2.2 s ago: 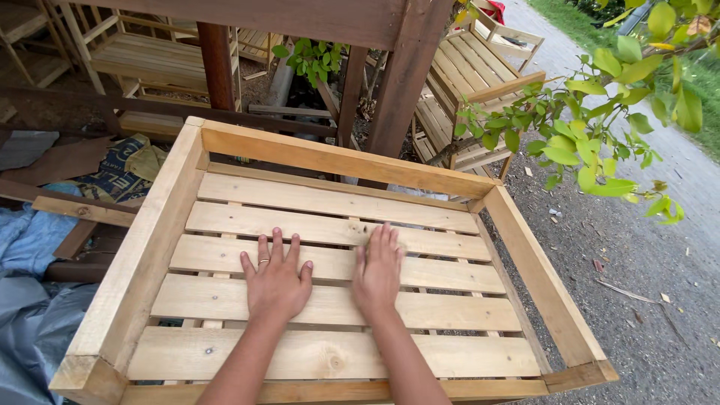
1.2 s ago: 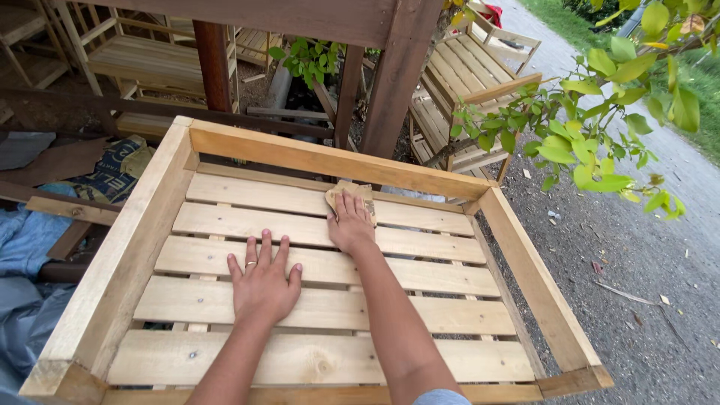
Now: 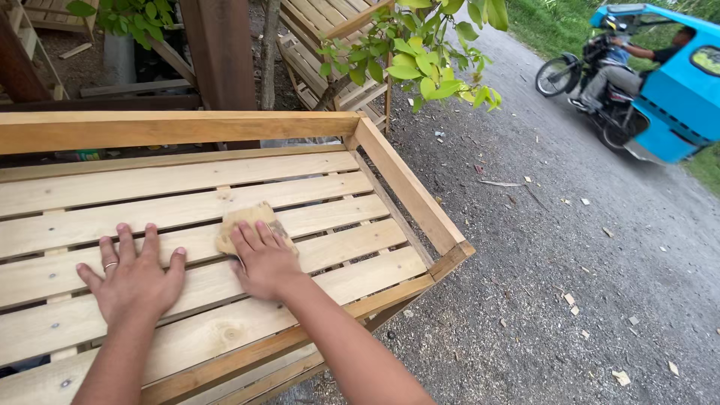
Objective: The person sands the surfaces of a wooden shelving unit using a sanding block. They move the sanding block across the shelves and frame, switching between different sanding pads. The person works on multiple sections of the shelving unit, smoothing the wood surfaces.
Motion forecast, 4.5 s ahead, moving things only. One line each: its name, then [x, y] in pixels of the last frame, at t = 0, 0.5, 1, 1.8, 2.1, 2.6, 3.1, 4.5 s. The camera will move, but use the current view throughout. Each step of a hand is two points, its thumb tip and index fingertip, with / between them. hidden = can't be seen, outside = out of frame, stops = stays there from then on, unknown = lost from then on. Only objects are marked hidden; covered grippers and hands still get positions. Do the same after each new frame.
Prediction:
folded sandpaper sheet, tan and dark gray: [254, 231] [261, 238] [252, 223] [334, 225] [281, 233] [232, 231] [267, 231] [338, 245]
left hand: [179, 253]/[147, 225] [193, 250]/[159, 223] [194, 248]/[162, 222] [191, 245]/[162, 220] [182, 243]/[162, 222] [175, 239]/[162, 220] [177, 235]/[162, 218] [176, 234]/[149, 208]
right hand: [234, 263]/[237, 228] [242, 268]/[247, 230] [233, 251]/[237, 218] [310, 237]/[316, 207] [272, 266]/[265, 234] [227, 260]/[224, 231] [251, 263]/[249, 231] [324, 269]/[321, 241]

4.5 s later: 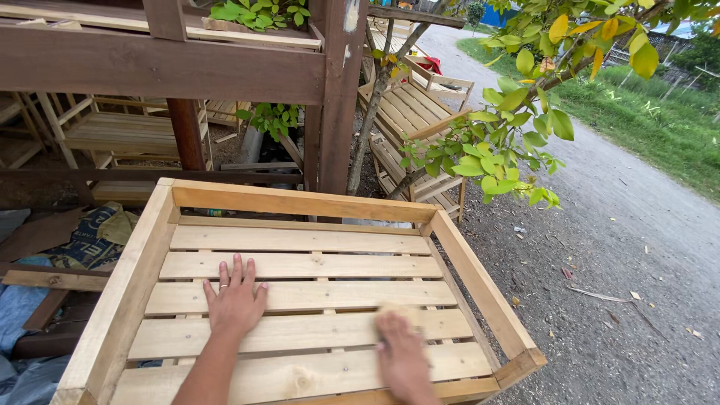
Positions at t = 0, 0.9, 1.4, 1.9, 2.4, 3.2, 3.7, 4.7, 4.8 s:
folded sandpaper sheet, tan and dark gray: [398, 323] [334, 270] [400, 272] [431, 274] [373, 251] [415, 250] [297, 240] [205, 191] [256, 192]
left hand: [265, 284]/[251, 258] [256, 286]/[247, 260] [257, 288]/[247, 260] [225, 257]/[214, 233] [224, 261]/[215, 242] [225, 261]/[207, 242] [206, 261]/[196, 248] [218, 265]/[206, 251] [221, 259]/[205, 241]
right hand: [381, 344]/[382, 315] [316, 287]/[318, 264] [377, 274]/[388, 255] [403, 270]/[415, 253] [357, 264]/[361, 247] [410, 247]/[426, 241] [296, 251]/[303, 238] [198, 220]/[205, 191] [247, 219]/[249, 192]

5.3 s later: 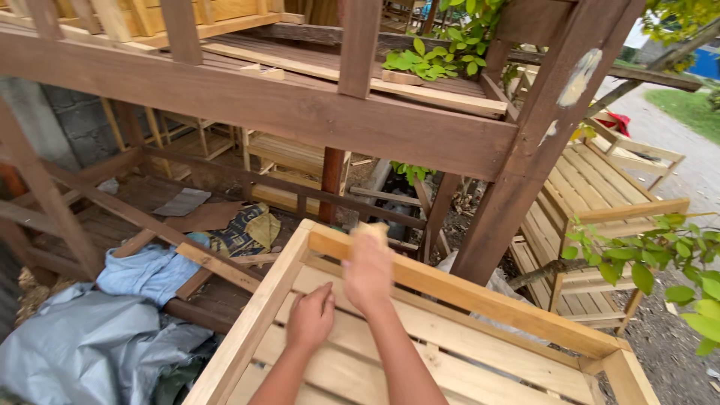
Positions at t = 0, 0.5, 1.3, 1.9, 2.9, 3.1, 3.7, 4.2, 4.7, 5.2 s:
folded sandpaper sheet, tan and dark gray: [370, 240] [264, 274] [305, 245] [322, 238] [217, 300] [208, 319] hidden hidden [360, 249] [324, 250]
left hand: [332, 295]/[332, 283] [248, 309]/[237, 296] [251, 311]/[257, 316] [262, 310]/[271, 296] [177, 252]/[220, 258] [197, 310]/[209, 293] [268, 306]/[280, 289] [334, 218]/[326, 209] [405, 276]/[396, 244] [343, 243]/[314, 247]
right hand: [345, 261]/[362, 238] [259, 307]/[246, 287] [293, 249]/[310, 231] [319, 231]/[311, 231] [260, 259]/[254, 259] [270, 254]/[263, 259] [298, 264]/[313, 231] [411, 273]/[416, 250] [470, 288]/[487, 267] [423, 260]/[424, 266]

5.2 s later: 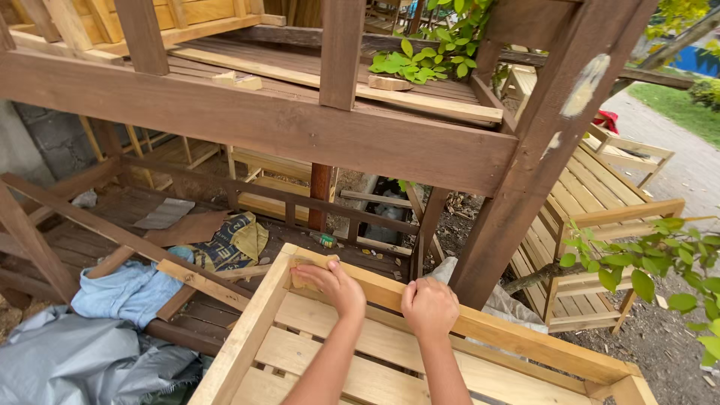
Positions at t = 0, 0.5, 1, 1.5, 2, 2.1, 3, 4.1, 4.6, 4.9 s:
folded sandpaper sheet, tan and dark gray: [312, 271] [311, 271] [323, 283] [313, 264] [419, 298] [379, 287] [311, 266] [513, 368] [584, 381] [458, 330]
left hand: [331, 263]/[301, 268] [328, 262]/[297, 263] [343, 269]/[311, 275] [338, 261]/[306, 274] [438, 291]/[402, 293] [398, 277]/[363, 288] [330, 257]/[300, 270] [416, 289]/[405, 288] [401, 289]/[407, 293] [407, 295]/[399, 298]
right hand: [417, 280]/[418, 286] [413, 282]/[415, 289] [446, 283]/[433, 270] [507, 321]/[488, 308] [547, 364]/[529, 348] [548, 366]/[530, 350] [523, 381]/[508, 365] [510, 358]/[548, 365] [572, 345]/[596, 378] [443, 309]/[479, 335]

